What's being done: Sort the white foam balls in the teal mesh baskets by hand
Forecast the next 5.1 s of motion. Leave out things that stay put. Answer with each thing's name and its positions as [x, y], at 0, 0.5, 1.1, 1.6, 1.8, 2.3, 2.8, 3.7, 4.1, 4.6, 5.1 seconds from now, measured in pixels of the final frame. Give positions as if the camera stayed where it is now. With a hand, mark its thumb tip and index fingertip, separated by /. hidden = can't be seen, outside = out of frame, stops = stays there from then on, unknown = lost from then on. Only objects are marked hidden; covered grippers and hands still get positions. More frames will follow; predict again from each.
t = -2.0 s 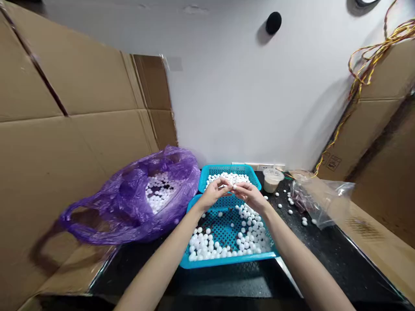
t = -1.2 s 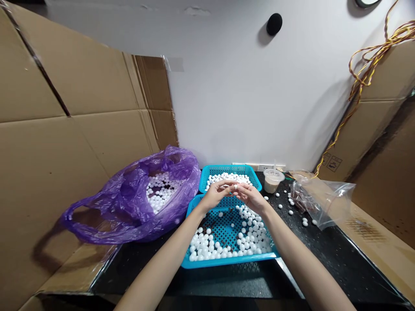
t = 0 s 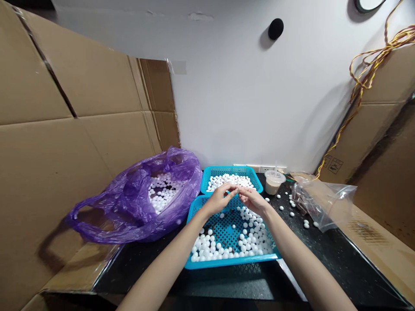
left hand: [238, 192]/[242, 189] [237, 191]/[241, 187] [234, 190]/[238, 185] [233, 193]/[237, 183] [237, 202]/[241, 201] [246, 227]/[248, 225] [246, 226]/[247, 223] [225, 188]/[225, 187] [225, 188]/[226, 189] [224, 187]/[224, 187] [229, 188]/[230, 186]
right hand: [239, 189]/[238, 192] [239, 189]/[237, 189] [239, 190]/[237, 186] [247, 183]/[247, 176] [247, 183]/[247, 176] [247, 182]/[246, 180] [246, 183]/[245, 182] [220, 225]/[217, 222] [215, 231]/[213, 231] [225, 202]/[227, 202] [235, 189]/[236, 188]

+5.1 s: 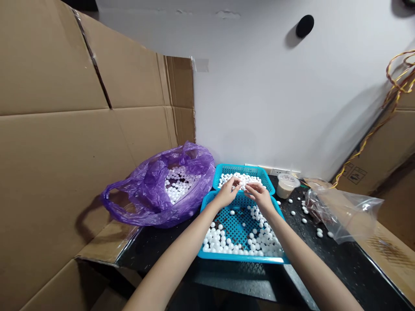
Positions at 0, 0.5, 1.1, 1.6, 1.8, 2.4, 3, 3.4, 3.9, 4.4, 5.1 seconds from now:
white foam ball: [241, 184] [246, 187] [248, 187] [249, 187] [249, 187] [249, 188] [248, 187] stops
left hand: [241, 185]/[242, 183] [247, 188]/[247, 186] [249, 189]/[248, 188] [248, 190]/[249, 189] [249, 190]/[250, 189] [250, 191]/[251, 190] [250, 190]/[250, 190] [248, 188]/[249, 188] [248, 188]/[249, 189] [245, 186]/[246, 184] [246, 187]/[248, 186]

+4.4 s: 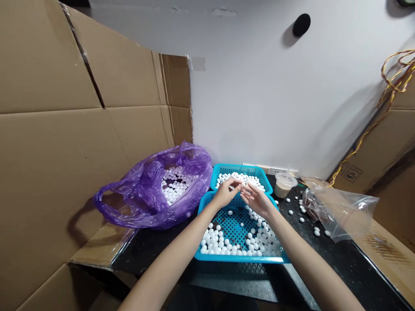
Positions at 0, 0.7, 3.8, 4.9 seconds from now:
right hand: [248, 184]/[245, 184] [247, 186]/[243, 185] [228, 199]/[226, 194] [221, 241]/[221, 236]

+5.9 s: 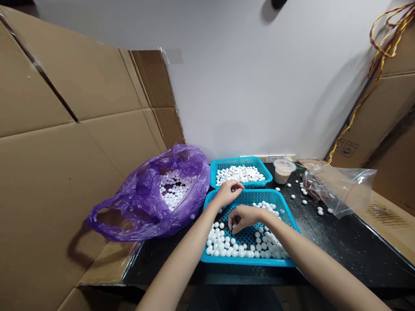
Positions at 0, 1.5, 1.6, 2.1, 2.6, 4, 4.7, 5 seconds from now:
left hand: [241, 190]/[245, 190] [238, 179]/[239, 178] [238, 180]/[239, 179] [240, 184]/[239, 190] [236, 203]/[239, 204] [241, 181]/[240, 182] stops
right hand: [235, 235]/[231, 231] [243, 179]/[239, 180] [242, 180]/[238, 180] [246, 175]/[245, 174] [249, 172]/[248, 171] [248, 171]/[246, 171] [247, 174]/[243, 172] [246, 175]/[242, 173]

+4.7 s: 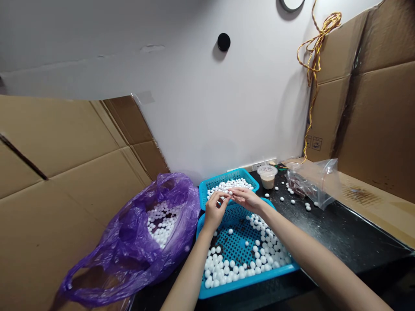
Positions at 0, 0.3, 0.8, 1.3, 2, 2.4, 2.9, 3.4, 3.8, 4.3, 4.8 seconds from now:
left hand: [229, 198]/[229, 198] [229, 198]/[230, 199] [229, 198]/[229, 199] [228, 198]/[227, 196] [229, 198]/[233, 194] [229, 197]/[232, 195] [227, 196]/[231, 192] [214, 194]/[213, 192] [227, 200]/[228, 197] [250, 224]/[255, 221] [253, 222]/[253, 220]
right hand: [234, 191]/[230, 190] [233, 192]/[230, 190] [233, 193]/[229, 192] [232, 194]/[229, 192] [232, 194]/[231, 192] [231, 195]/[231, 193] [232, 193]/[231, 192] [233, 190]/[233, 191] [237, 185]/[237, 187] stops

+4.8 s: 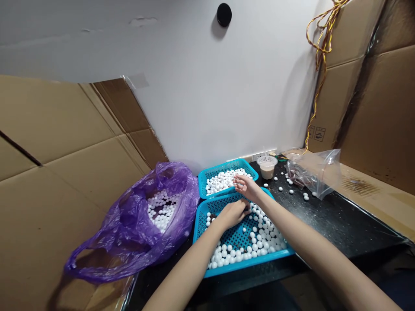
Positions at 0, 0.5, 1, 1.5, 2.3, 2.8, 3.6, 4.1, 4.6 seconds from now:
left hand: [249, 211]/[250, 209] [223, 186]/[221, 186] [223, 187]/[222, 186] [225, 188]/[224, 187] [222, 185]/[222, 182] [226, 187]/[227, 184] [228, 189]/[228, 186] [227, 188]/[227, 186] [215, 186]/[211, 181]
right hand: [236, 175]/[236, 176] [229, 188]/[229, 191] [225, 225]/[222, 225] [227, 229]/[223, 228] [230, 181]/[229, 181] [229, 184]/[229, 183] [229, 185]/[232, 184] [229, 185]/[233, 180] [230, 178]/[230, 181]

